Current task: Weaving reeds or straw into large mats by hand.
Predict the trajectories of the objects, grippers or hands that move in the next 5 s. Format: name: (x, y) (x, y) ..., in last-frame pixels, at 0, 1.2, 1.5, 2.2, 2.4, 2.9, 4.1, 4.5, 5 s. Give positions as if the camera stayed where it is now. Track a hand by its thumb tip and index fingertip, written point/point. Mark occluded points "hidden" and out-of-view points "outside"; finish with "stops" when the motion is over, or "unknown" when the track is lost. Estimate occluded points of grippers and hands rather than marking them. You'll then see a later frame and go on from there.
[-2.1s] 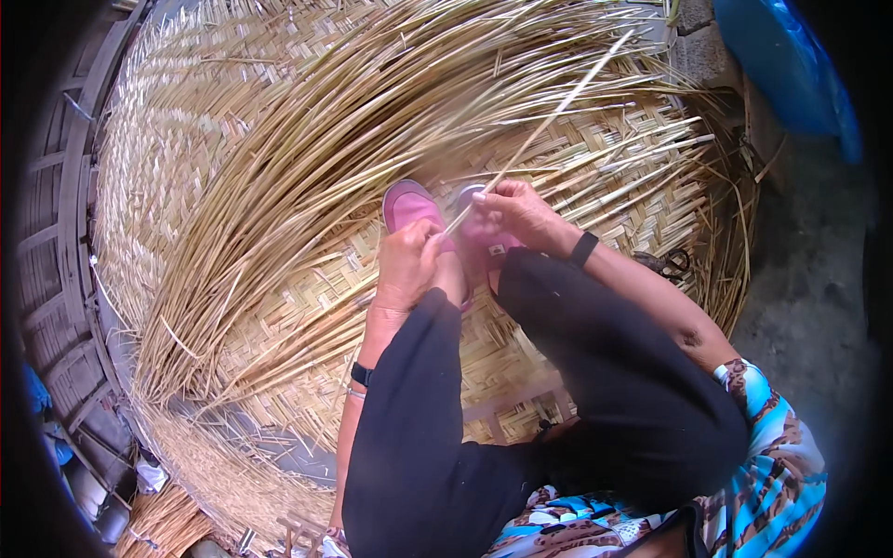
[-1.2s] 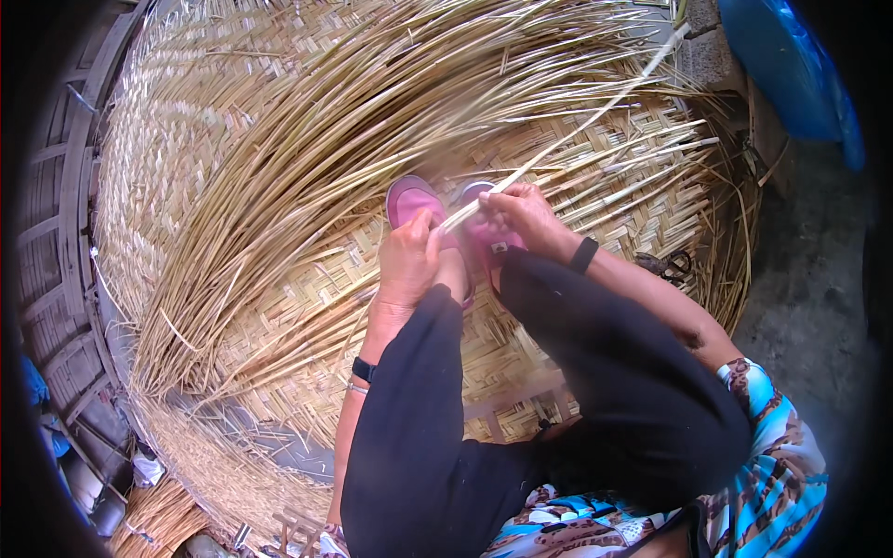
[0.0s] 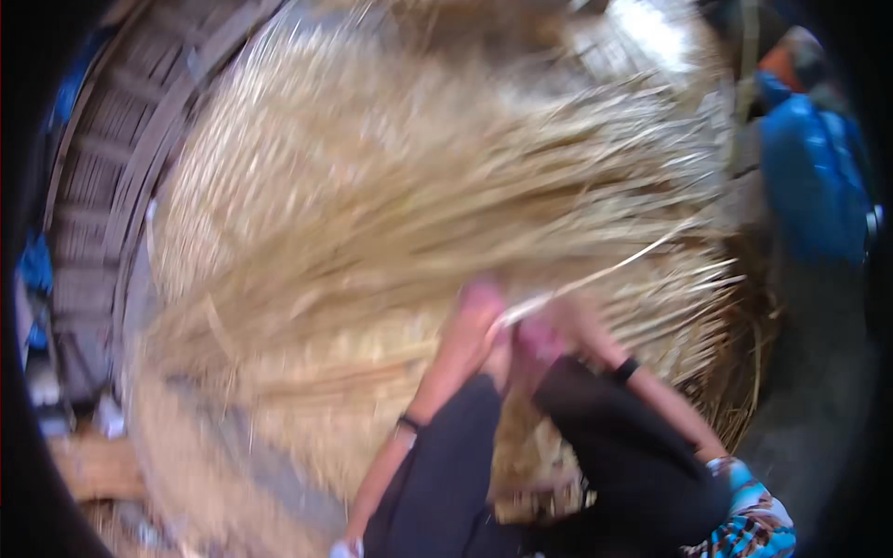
long pale reed: (525, 308) (487, 284) (484, 280) (497, 293) (485, 305) (502, 305) (490, 299) (493, 300) (498, 299)
left hand: (502, 324)/(503, 311) (428, 307)/(421, 309) (421, 301)/(417, 301) (444, 327)/(436, 327) (437, 332)/(429, 332) (426, 339)/(418, 333) (421, 326)/(415, 323) (423, 338)/(416, 324) (424, 337)/(422, 327)
right hand: (551, 314)/(553, 306) (567, 272)/(577, 269) (558, 265)/(561, 262) (571, 295)/(575, 294) (566, 296)/(570, 296) (575, 294)/(576, 297) (565, 300)/(571, 292) (566, 295)/(569, 291) (567, 289)/(570, 290)

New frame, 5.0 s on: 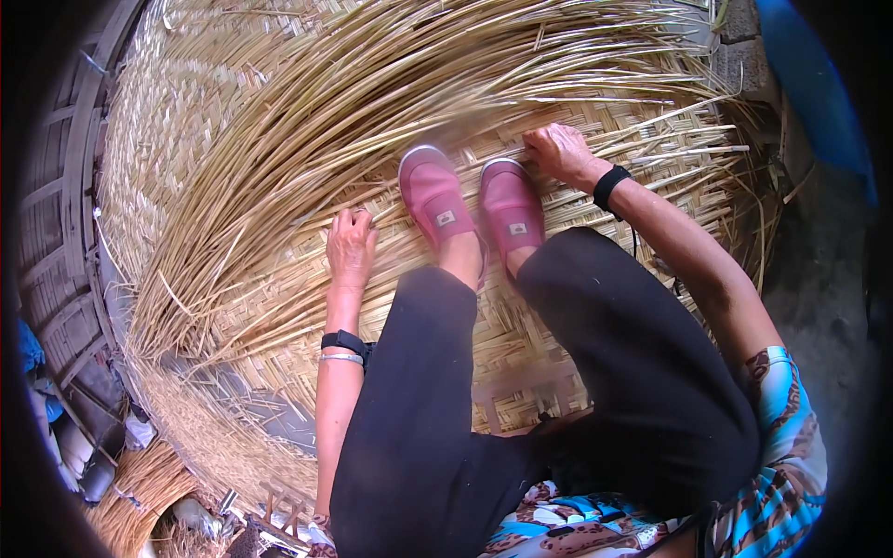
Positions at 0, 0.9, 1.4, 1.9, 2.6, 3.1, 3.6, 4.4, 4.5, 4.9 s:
long pale reed: (449, 172) (431, 137) (435, 148) (472, 209) (461, 189) (431, 154) (427, 163) (427, 178) (484, 180) (410, 222)
left hand: (374, 233)/(368, 222) (361, 206)/(355, 198) (358, 192)/(355, 194) (453, 217)/(448, 210) (434, 208)/(425, 210) (371, 191)/(360, 201) (375, 205)/(364, 213) (363, 239)/(360, 243) (397, 225)/(392, 228) (364, 247)/(356, 250)
right hand: (532, 150)/(536, 150) (521, 121)/(525, 119) (521, 116)/(525, 113) (498, 197)/(502, 198) (508, 167)/(510, 166) (507, 139)/(515, 140) (492, 142)/(497, 143) (518, 165)/(525, 162) (556, 160)/(565, 159) (544, 161)/(547, 157)

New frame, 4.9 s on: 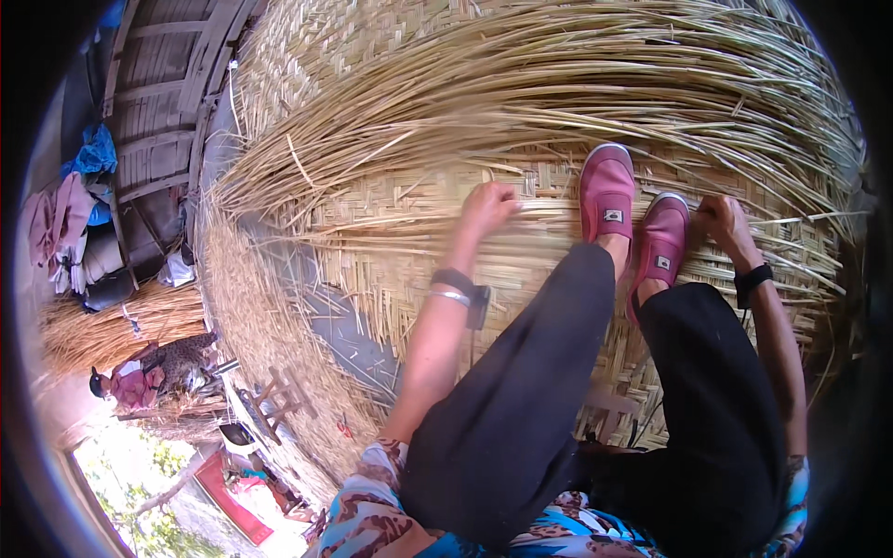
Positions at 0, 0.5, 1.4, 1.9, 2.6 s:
left hand: (521, 205)/(510, 204) (494, 208)/(485, 212) (504, 161)/(499, 161) (478, 151)/(480, 145) (552, 151)/(559, 160)
right hand: (701, 215)/(704, 213) (698, 208)/(702, 211) (704, 112)/(700, 101) (699, 137)/(701, 122) (671, 105)/(672, 95)

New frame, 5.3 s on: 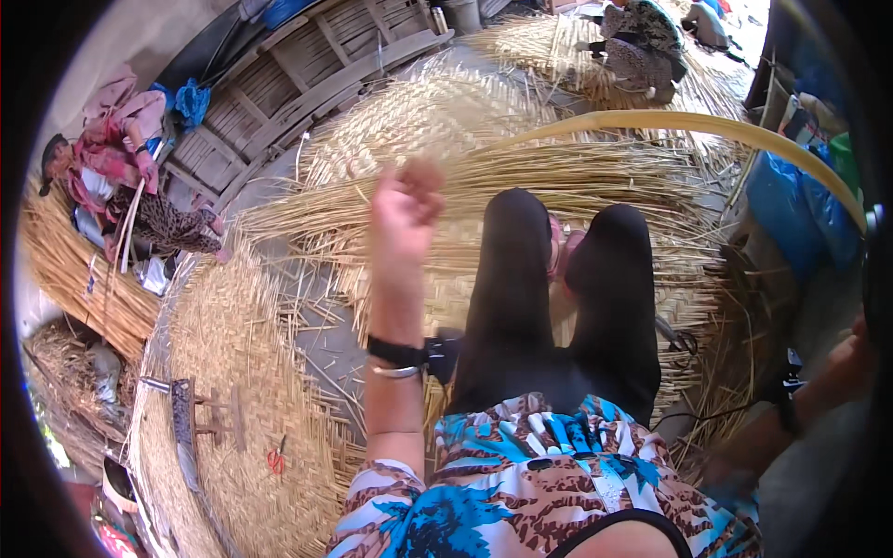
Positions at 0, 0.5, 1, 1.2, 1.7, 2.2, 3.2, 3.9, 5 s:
long pale reed: (628, 119) (456, 181) (347, 181) (367, 183) (452, 194) (559, 218) (579, 241) (579, 251) (571, 241)
left hand: (372, 164)/(419, 162) (338, 164)/(345, 141) (261, 182)/(268, 170) (283, 192)/(292, 182) (361, 177)/(367, 181) (532, 213)/(526, 210) (561, 242)/(560, 240) (564, 256)/(556, 256) (551, 241)/(549, 239)

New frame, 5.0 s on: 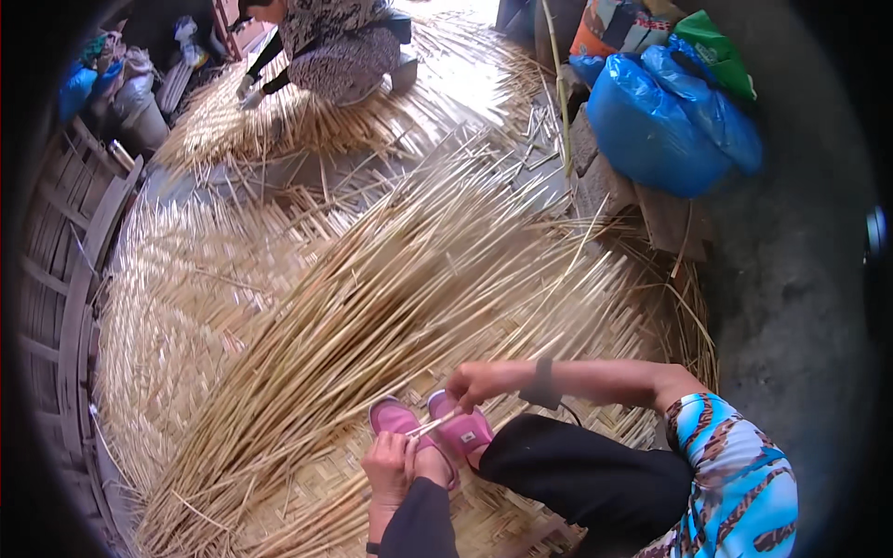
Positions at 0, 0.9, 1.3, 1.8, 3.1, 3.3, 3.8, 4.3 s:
long pale reed: (434, 423) (415, 425) (401, 415) (391, 391) (379, 392) (390, 402) (417, 402) (423, 407)
left hand: (411, 442)/(406, 442) (399, 436)/(391, 442) (357, 453)/(352, 455) (353, 450)/(348, 449) (335, 449)/(329, 457) (342, 452)/(335, 458) (371, 454)/(359, 462) (357, 466)/(347, 473)
right hand: (456, 413)/(457, 412) (439, 408)/(450, 398) (439, 383)/(448, 374) (442, 348)/(458, 340) (431, 354)/(442, 351) (444, 366)/(457, 361) (472, 366)/(484, 360) (472, 364)/(481, 358)

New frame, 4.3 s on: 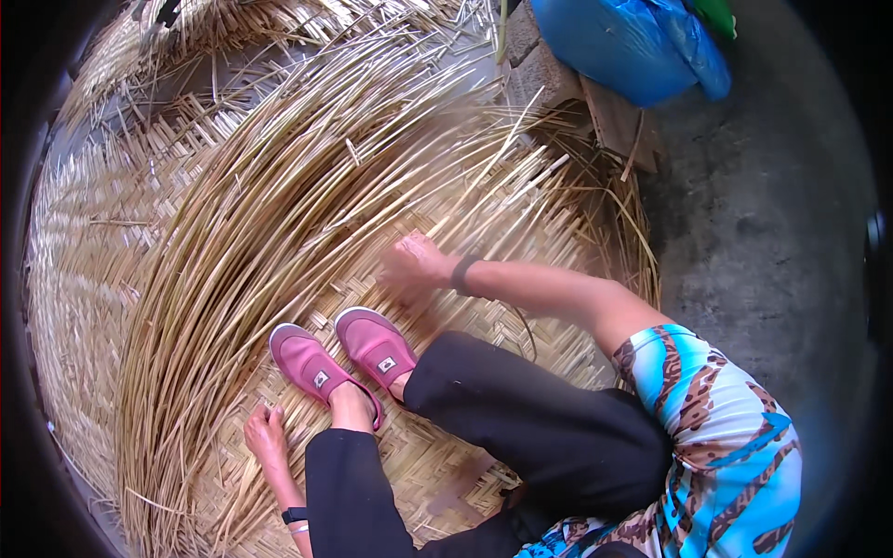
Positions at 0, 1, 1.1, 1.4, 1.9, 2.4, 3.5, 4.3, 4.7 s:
long pale reed: (332, 332) (290, 396) (284, 405) (263, 425) (263, 425) (263, 425) hidden hidden hidden
left hand: (277, 412)/(268, 421) (263, 435)/(257, 446) (258, 437)/(254, 451) (232, 424)/(238, 436) (235, 433)/(230, 441) (245, 407)/(240, 401) unknown
right hand: (382, 276)/(392, 267) (403, 258)/(410, 247) (397, 261)/(400, 249) (303, 396)/(262, 383) (291, 373)/(266, 359) (298, 311)/(289, 310) unknown

